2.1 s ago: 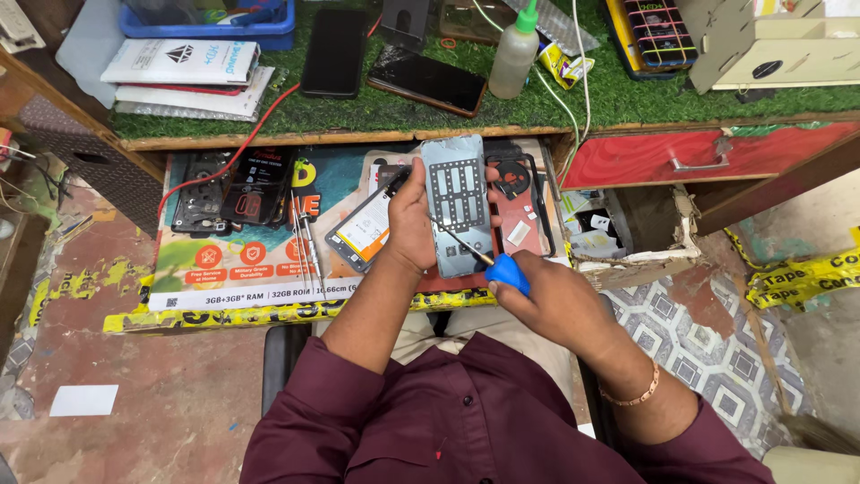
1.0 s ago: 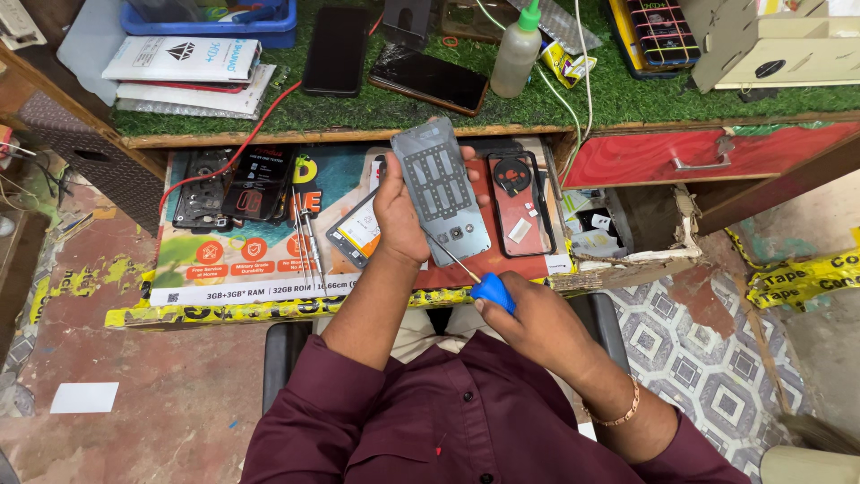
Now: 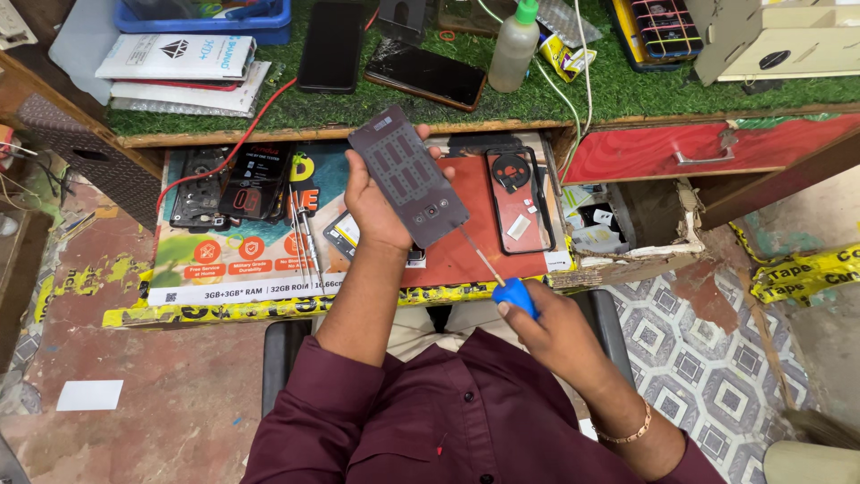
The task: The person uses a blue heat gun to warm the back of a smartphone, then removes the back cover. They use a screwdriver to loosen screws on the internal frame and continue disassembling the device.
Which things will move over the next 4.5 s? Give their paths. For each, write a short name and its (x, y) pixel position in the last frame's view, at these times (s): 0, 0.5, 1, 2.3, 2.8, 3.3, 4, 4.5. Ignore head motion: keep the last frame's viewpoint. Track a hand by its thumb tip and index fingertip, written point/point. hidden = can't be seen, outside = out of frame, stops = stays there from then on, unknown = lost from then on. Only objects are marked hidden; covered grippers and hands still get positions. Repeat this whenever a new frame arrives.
gray phone back cover: (408, 177) (411, 178) (410, 178) (425, 187) (467, 255) (483, 183) (452, 167) (453, 172)
blue electric tool with metal tip: (515, 298) (520, 296) (515, 301) (504, 313) (552, 246) (562, 220) (544, 292) (519, 297)
left hand: (346, 149)/(398, 120) (349, 147)/(410, 123) (349, 146)/(410, 123) (381, 150)/(433, 128) (469, 177)/(520, 218) (408, 151)/(473, 137) (365, 146)/(423, 119) (364, 148)/(425, 125)
right hand: (503, 304)/(514, 309) (507, 302)/(518, 305) (504, 308)/(515, 311) (490, 319)/(492, 311) (551, 220)/(524, 215) (595, 178)/(553, 179) (535, 275)/(529, 276) (507, 284)/(504, 283)

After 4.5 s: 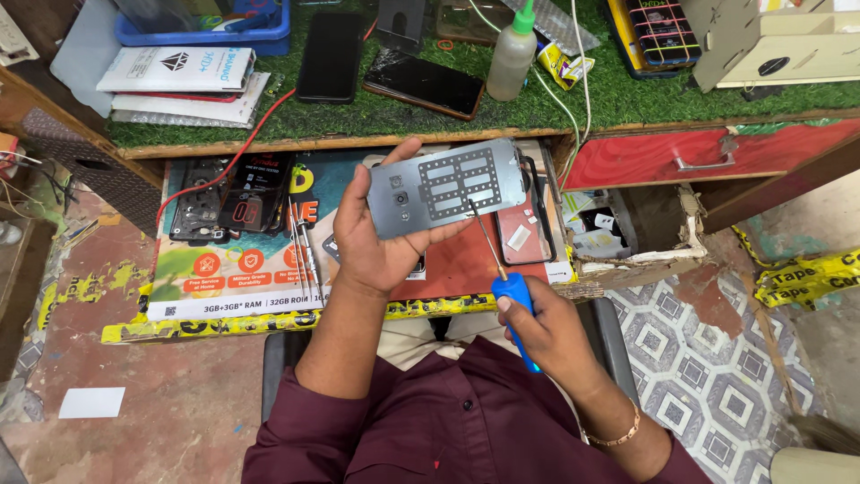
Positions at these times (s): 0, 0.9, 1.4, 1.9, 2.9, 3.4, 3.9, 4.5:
gray phone back cover: (446, 188) (431, 184) (421, 182) (450, 219) (417, 169) stops
blue electric tool with metal tip: (516, 312) (530, 311) (533, 310) (554, 275) (522, 304) (512, 313) (510, 315) (503, 321)
left hand: (357, 166)/(418, 142) (339, 163)/(399, 136) (327, 162)/(388, 133) (377, 170)/(441, 163) (367, 157)/(444, 161) (365, 147)/(446, 155) stops
right hand: (504, 299)/(501, 297) (518, 295)/(514, 295) (521, 292)/(515, 291) (560, 252)/(536, 224) (509, 286)/(503, 274) (500, 317)/(504, 314) (500, 321)/(506, 317) (490, 329)/(495, 323)

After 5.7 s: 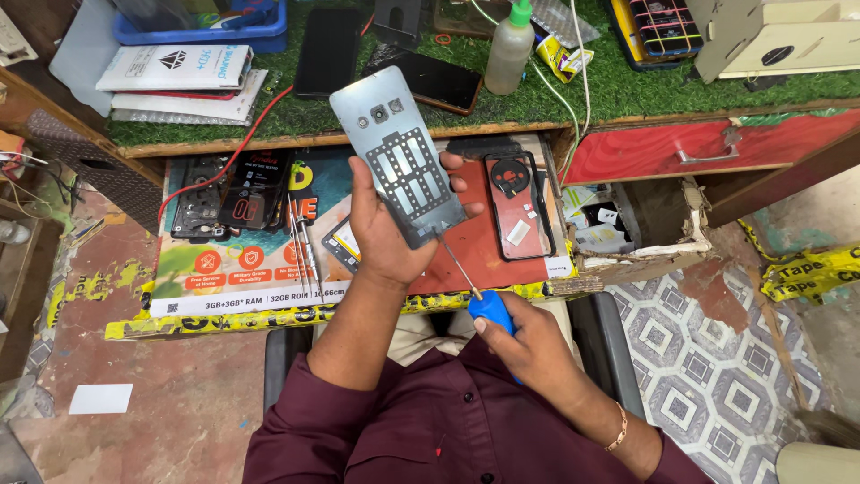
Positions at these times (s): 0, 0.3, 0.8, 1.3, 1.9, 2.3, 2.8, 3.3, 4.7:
gray phone back cover: (399, 157) (396, 159) (392, 161) (396, 152) (387, 156) (381, 153) (372, 152) stops
blue electric tool with metal tip: (492, 319) (482, 321) (490, 319) (497, 333) (482, 342) (470, 353) (471, 348) (471, 347) (493, 336)
left hand: (351, 162)/(428, 144) (350, 162)/(427, 146) (347, 161)/(422, 149) (346, 159)/(422, 143) (340, 161)/(414, 146) (334, 161)/(412, 143) (325, 161)/(407, 142) (329, 162)/(409, 142) (323, 162)/(401, 144)
right hand: (481, 323)/(484, 314) (473, 330)/(476, 320) (480, 321)/(481, 310) (488, 337)/(482, 279) (473, 339)/(462, 286) (463, 357)/(450, 311) (461, 352)/(451, 311) (461, 348)/(451, 307) (484, 326)/(477, 291)

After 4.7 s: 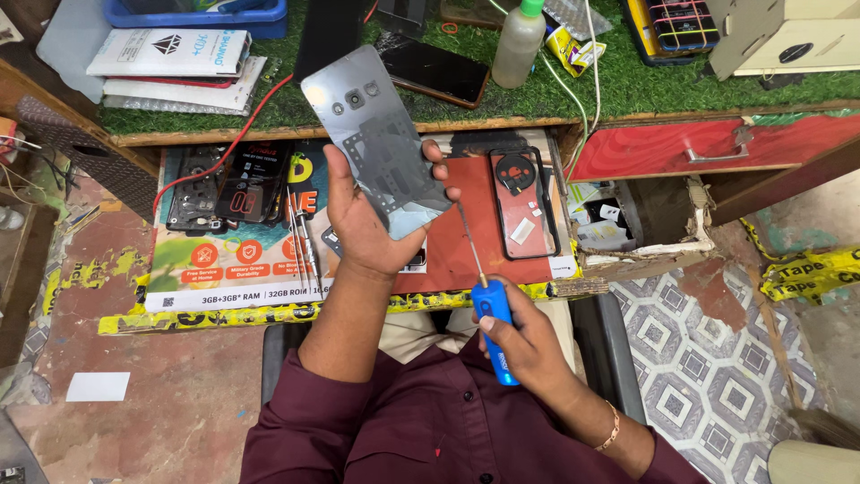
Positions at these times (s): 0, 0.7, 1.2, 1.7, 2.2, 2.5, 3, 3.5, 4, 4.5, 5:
gray phone back cover: (378, 142) (454, 208) (477, 165) stops
blue electric tool with metal tip: (496, 329) (559, 279) (551, 224) (588, 145) (576, 93) (568, 62) stops
opened smartphone with exposed battery: (332, 241) (332, 241) (401, 187) (394, 179) (371, 200) (371, 197) (377, 195) (434, 170) (440, 188) (446, 209) (438, 171)
left hand: (327, 149)/(407, 132) (438, 191)/(457, 205) (408, 205)/(379, 161) (416, 239)/(378, 162) (398, 204)/(399, 199) (406, 192)/(412, 192) (422, 206)/(429, 191) (290, 196)/(276, 180) (297, 228)/(282, 216) (445, 165)/(465, 186) (408, 157)/(445, 163)
right hand: (487, 319)/(480, 284) (556, 261)/(552, 228) (538, 221)/(551, 172) (569, 141)/(606, 92) (552, 42)/(545, 12) (580, 16)/outside (432, 148)/(427, 120) (483, 117)/(473, 115) (479, 127)/(467, 127) (474, 156)/(459, 159) (450, 218)/(450, 191)

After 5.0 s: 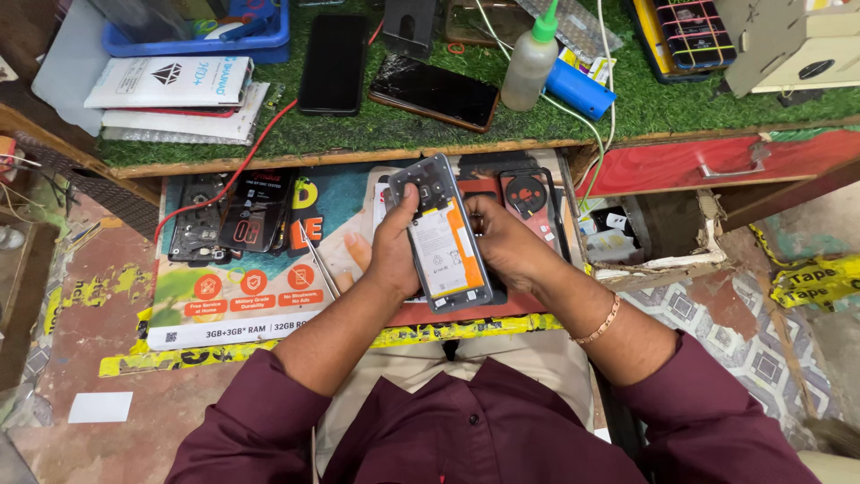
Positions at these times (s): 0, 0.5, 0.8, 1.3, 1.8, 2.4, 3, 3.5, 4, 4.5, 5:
opened smartphone with exposed battery: (441, 233) (431, 240) (452, 270) (459, 301) (459, 302) (454, 314) stops
silver precision screwdriver: hidden (486, 188) (540, 170) (517, 188) (509, 198) (507, 213) (497, 213) (500, 214) (498, 206) (502, 201) (508, 209)
left hand: (408, 188)/(445, 193) (406, 188)/(453, 189) (398, 195)/(468, 186) (413, 230)/(479, 229) (415, 230)/(477, 216) (413, 236)/(476, 230) (412, 238)/(481, 231) (415, 237)/(480, 231) (410, 236)/(474, 231) stops
right hand: (450, 247)/(450, 219) (490, 210)/(512, 166) (530, 183)/(577, 119) (507, 197)/(557, 149) (495, 211)/(542, 175) (489, 224)/(526, 195) (481, 224)/(518, 187) (491, 223)/(520, 185) (494, 216)/(521, 174) (500, 211)/(529, 169) (500, 210)/(538, 181)

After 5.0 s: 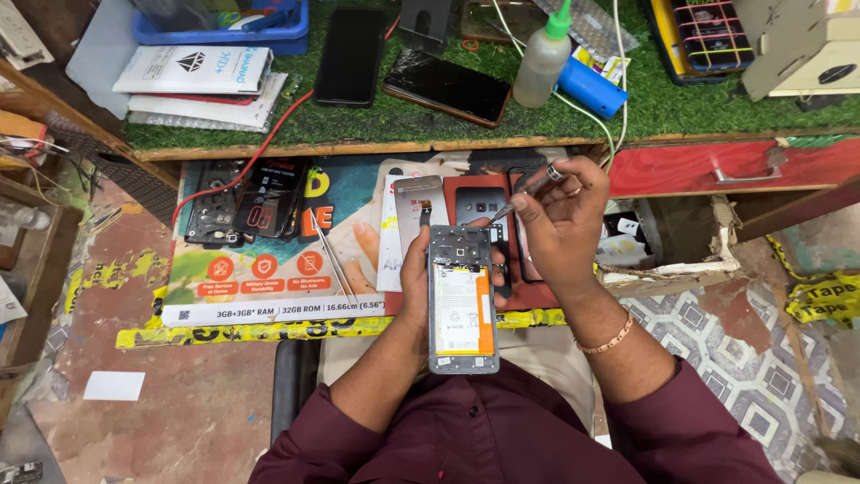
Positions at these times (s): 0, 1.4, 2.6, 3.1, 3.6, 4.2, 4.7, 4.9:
silver precision screwdriver: (523, 195) (524, 188) (532, 196) (535, 195) (544, 190) (542, 193) (524, 365) (544, 363)
left hand: (423, 224)/(489, 220) (435, 222)/(497, 216) (440, 218)/(502, 218) (440, 217)/(505, 220) (439, 217)/(502, 220) (437, 217)/(506, 229) stops
right hand: (515, 194)/(555, 166) (533, 195)/(558, 158) (527, 201)/(565, 171) (521, 203)/(569, 171) (539, 195)/(582, 166) (537, 195)/(576, 159) (518, 398)/(509, 401) (527, 359)/(527, 337)

